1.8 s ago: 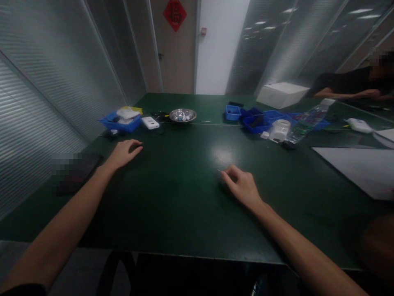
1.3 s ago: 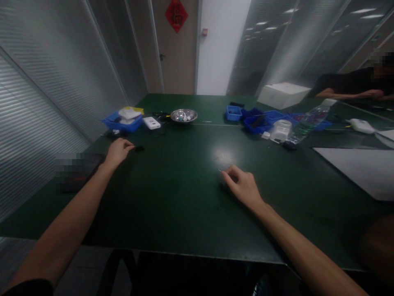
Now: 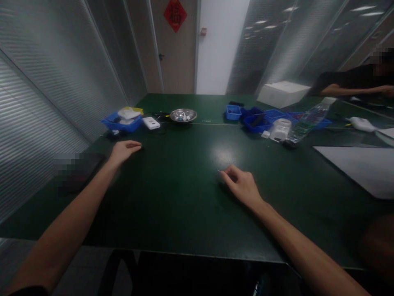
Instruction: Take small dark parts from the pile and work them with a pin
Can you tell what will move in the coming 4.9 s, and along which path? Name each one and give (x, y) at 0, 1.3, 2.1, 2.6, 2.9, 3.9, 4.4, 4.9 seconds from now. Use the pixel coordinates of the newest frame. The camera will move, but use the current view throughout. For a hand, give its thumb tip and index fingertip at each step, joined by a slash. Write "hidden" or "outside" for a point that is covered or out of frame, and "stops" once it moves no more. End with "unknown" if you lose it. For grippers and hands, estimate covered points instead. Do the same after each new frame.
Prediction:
thin metal pin: (220, 171) (219, 171) (219, 172) (219, 172) (214, 176) (210, 185) (210, 180) (213, 178)
small black plastic part: (140, 148) hidden hidden (142, 149) (162, 157) (198, 182) (198, 183) (159, 153)
tiny green insert: hidden hidden hidden hidden (165, 157) (202, 183) (191, 186) (181, 189)
left hand: (142, 148)/(140, 145) (143, 153)/(143, 152) (142, 149)/(142, 151) (142, 149)/(141, 148) (163, 159)/(162, 155) (201, 187)/(204, 180) (198, 188)/(203, 178) (159, 155)/(163, 150)
right hand: (223, 173)/(225, 177) (223, 173)/(225, 177) (222, 174)/(224, 178) (222, 174)/(224, 178) (217, 178)/(220, 181) (214, 188)/(216, 190) (214, 183)/(215, 186) (217, 182)/(219, 184)

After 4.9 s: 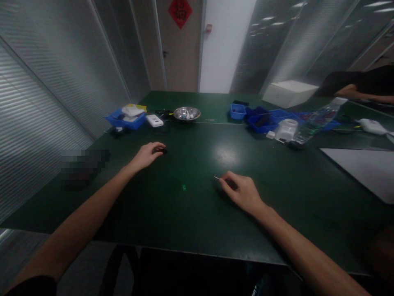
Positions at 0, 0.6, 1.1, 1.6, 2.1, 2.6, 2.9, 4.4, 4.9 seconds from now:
small black plastic part: (163, 150) (156, 146) (156, 146) (156, 146) (156, 146) (156, 146) (156, 146) (146, 139) (146, 139)
left hand: (163, 153)/(166, 147) (189, 193)/(189, 193) (164, 149)/(163, 147) (151, 144)/(151, 142) (157, 144)/(156, 142) (158, 146)/(157, 143) (157, 144)/(157, 142) (134, 138)/(128, 121) (136, 138)/(137, 127)

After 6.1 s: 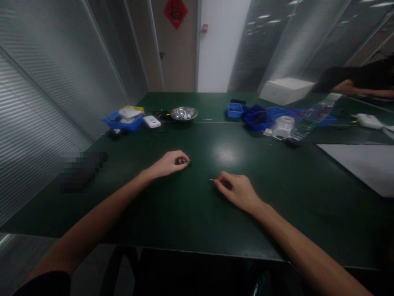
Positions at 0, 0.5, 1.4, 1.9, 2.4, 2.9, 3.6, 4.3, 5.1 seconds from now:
small black plastic part: (187, 163) (201, 180) (201, 180) (187, 161) (194, 178) (154, 143) (147, 142) stops
tiny green insert: (188, 163) (205, 181) (194, 176) (189, 173) hidden hidden hidden hidden hidden
left hand: (187, 166)/(189, 163) (205, 186)/(208, 182) (206, 186)/(209, 183) (185, 163)/(191, 161) (192, 182)/(200, 181) (154, 147)/(157, 143) (139, 144)/(138, 143) (144, 140)/(143, 138) (147, 143)/(145, 140)

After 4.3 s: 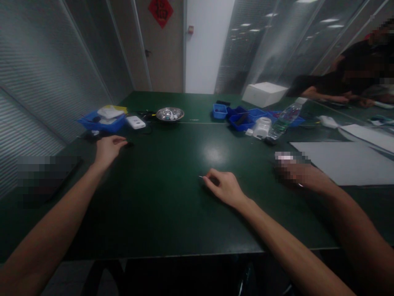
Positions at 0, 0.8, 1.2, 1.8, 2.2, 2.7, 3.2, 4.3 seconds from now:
small black plastic part: (129, 145) (129, 145) (129, 145) (130, 144) (131, 144) (131, 144) (130, 145) (190, 182)
left hand: (127, 142)/(125, 139) (130, 145)/(128, 142) (130, 144)/(128, 141) (128, 142)/(128, 141) (131, 143)/(130, 142) (131, 145)/(131, 145) (130, 144)/(129, 144) (194, 187)/(197, 183)

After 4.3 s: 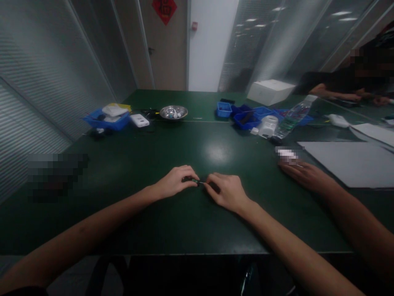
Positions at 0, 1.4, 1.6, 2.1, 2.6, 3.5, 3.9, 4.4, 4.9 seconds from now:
thin metal pin: (203, 183) (198, 180) (196, 179) (193, 178) (198, 176) stops
small black plastic part: (194, 181) (192, 179) (190, 179) (189, 179) (193, 177) (132, 141) (130, 142) (128, 142) (126, 142)
tiny green insert: (198, 182) hidden hidden hidden hidden (151, 135) hidden hidden hidden
left hand: (198, 186)/(200, 182) (197, 186)/(200, 180) (197, 185)/(198, 182) (196, 184)/(197, 183) (195, 181)/(203, 174) (131, 143)/(135, 141) (146, 140)/(151, 135) (137, 134)/(142, 131) (122, 137)/(123, 134)
right hand: (206, 184)/(208, 186) (200, 184)/(202, 185) (199, 183)/(199, 183) (196, 183)/(197, 182) (202, 179)/(203, 180) stops

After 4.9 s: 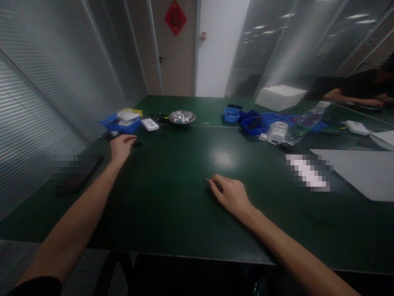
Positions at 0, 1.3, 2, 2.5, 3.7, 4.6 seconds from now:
small black plastic part: (138, 145) (138, 145) (139, 145) (139, 145) (202, 184) (202, 184)
left hand: (135, 140)/(136, 137) (137, 143)/(138, 142) (139, 146)/(139, 148) (139, 146)/(137, 145) (205, 188)/(208, 186) (206, 189)/(208, 186)
right hand: (211, 182)/(212, 185) (211, 183)/(212, 185) (211, 183)/(213, 186) (211, 183)/(212, 186) (217, 189)/(219, 190) (211, 187)/(212, 189)

